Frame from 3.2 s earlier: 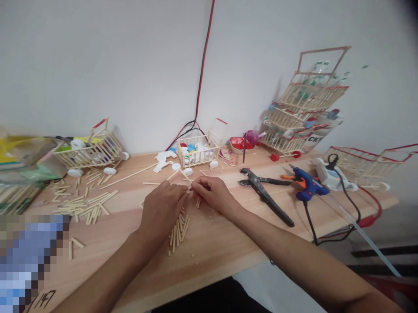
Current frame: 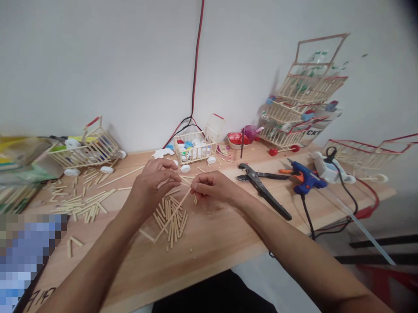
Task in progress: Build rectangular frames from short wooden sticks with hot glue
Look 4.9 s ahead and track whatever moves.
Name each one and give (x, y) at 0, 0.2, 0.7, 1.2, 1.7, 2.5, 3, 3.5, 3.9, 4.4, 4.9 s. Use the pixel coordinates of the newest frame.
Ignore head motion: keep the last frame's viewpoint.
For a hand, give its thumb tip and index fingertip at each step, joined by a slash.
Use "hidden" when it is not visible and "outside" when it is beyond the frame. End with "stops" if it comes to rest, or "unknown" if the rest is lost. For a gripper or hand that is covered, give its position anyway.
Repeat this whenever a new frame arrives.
rectangular wooden stick frame: (166, 207) (166, 208) (165, 210) (165, 209) (165, 207) (166, 208) (165, 208) (167, 213) (165, 215) (167, 214) (170, 213)
left hand: (177, 179)/(180, 182) (178, 179)/(180, 182) (177, 180)/(176, 180) (178, 180)/(171, 179) (175, 178)/(171, 170) (168, 170)/(168, 175) (161, 169)/(168, 173) (179, 181)/(177, 170) (184, 185)/(181, 173) (182, 185)/(180, 175) (175, 182)/(177, 182)

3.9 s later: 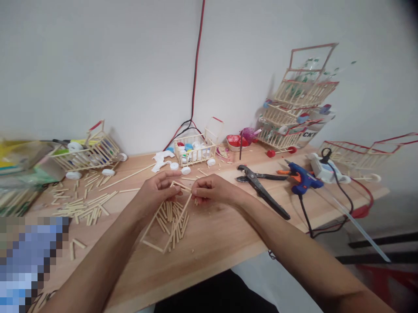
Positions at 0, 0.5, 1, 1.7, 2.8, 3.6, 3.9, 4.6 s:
rectangular wooden stick frame: (167, 217) (169, 216) (171, 214) (177, 185) (169, 220) (170, 225) stops
left hand: (185, 187)/(182, 175) (183, 187)/(181, 176) (176, 184)/(179, 184) (189, 194)/(190, 191) (188, 191)/(191, 193) (187, 193)/(190, 194) stops

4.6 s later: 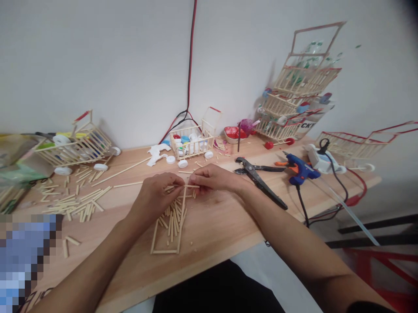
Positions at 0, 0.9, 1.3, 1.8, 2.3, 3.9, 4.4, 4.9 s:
rectangular wooden stick frame: (169, 221) (169, 221) (169, 219) (169, 218) (171, 218) (172, 215) (168, 212) (168, 209)
blue hot glue gun: (301, 170) (301, 170) (301, 170) (301, 170) (301, 170) (289, 153) (207, 165) (214, 164)
left hand: (181, 186)/(184, 187) (178, 186)/(180, 186) (175, 185)/(177, 185) (176, 184)/(177, 183) (178, 183)/(177, 182) (176, 181)/(177, 181) (169, 179)/(171, 178) (168, 177)/(168, 177)
right hand: (189, 181)/(193, 192) (194, 175)/(192, 178) (190, 202)/(182, 200) (233, 184)/(227, 183) (289, 178)/(283, 176) (268, 168)/(270, 176) (207, 177)/(201, 180) (216, 172)/(206, 177)

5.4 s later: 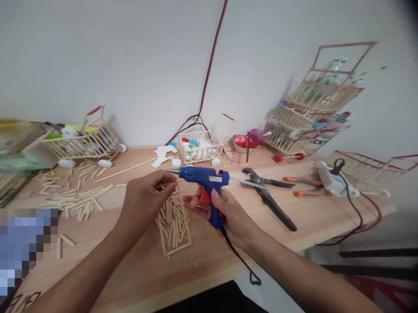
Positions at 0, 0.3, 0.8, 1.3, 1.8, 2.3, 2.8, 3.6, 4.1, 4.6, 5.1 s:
rectangular wooden stick frame: (172, 218) (174, 221) (172, 219) (168, 218) (173, 217) (174, 218) (178, 213) (180, 212) (180, 213) (182, 213) (184, 212)
blue hot glue gun: (206, 180) (212, 176) (231, 169) (224, 172) (220, 174) (218, 175) (222, 176) (212, 185) stops
right hand: (212, 190)/(199, 195) (216, 185)/(206, 190) (235, 172)/(226, 181) (231, 177)/(222, 189) (227, 179)/(219, 191) (226, 181)/(218, 192) (227, 183)/(221, 194) (211, 196)/(211, 199) (210, 195)/(211, 200) (208, 196)/(207, 195) (207, 197)/(206, 190)

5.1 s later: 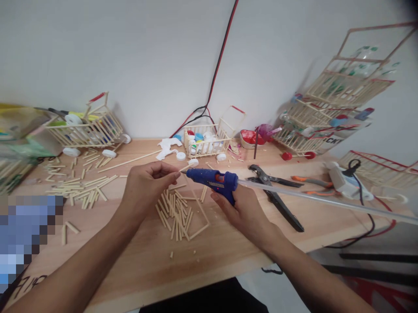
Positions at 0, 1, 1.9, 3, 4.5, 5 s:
rectangular wooden stick frame: (187, 206) (191, 206) (193, 208) (192, 205) (196, 212) (194, 212)
blue hot glue gun: (214, 181) (215, 181) (215, 182) (225, 178) (218, 171) (219, 174)
left hand: (181, 175)/(179, 174) (182, 174)/(179, 174) (182, 174)/(179, 174) (181, 173)/(179, 172) (186, 178)/(180, 176) (189, 179)/(182, 178)
right hand: (212, 192)/(211, 185) (212, 192)/(210, 182) (213, 192)/(211, 183) (224, 189)/(208, 195) (224, 178)/(208, 184) (224, 180)/(209, 185)

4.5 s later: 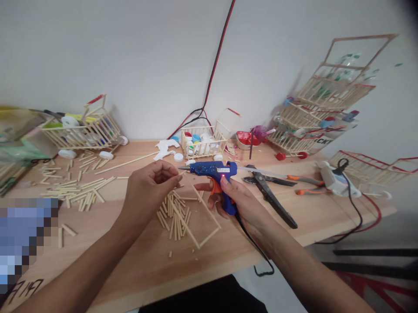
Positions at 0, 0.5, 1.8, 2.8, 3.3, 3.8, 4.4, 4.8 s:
rectangular wooden stick frame: (194, 211) (192, 211) (189, 207) (183, 214) (179, 217) (183, 199) (173, 178) (175, 177)
blue hot glue gun: (216, 171) (216, 173) (217, 176) (214, 184) (215, 183) (218, 179) (228, 175) (232, 174)
left hand: (184, 178)/(178, 177) (187, 179)/(180, 179) (183, 177)/(177, 175) (188, 175)/(180, 171) (167, 189)/(167, 184) (194, 186)/(196, 183) (190, 185)/(188, 182) (193, 187)/(187, 179)
right hand: (221, 178)/(206, 184) (221, 179)/(206, 184) (223, 182)/(210, 189) (220, 188)/(206, 190) (220, 187)/(203, 188) (224, 183)/(206, 183) (232, 183)/(216, 189) (232, 184)/(226, 196)

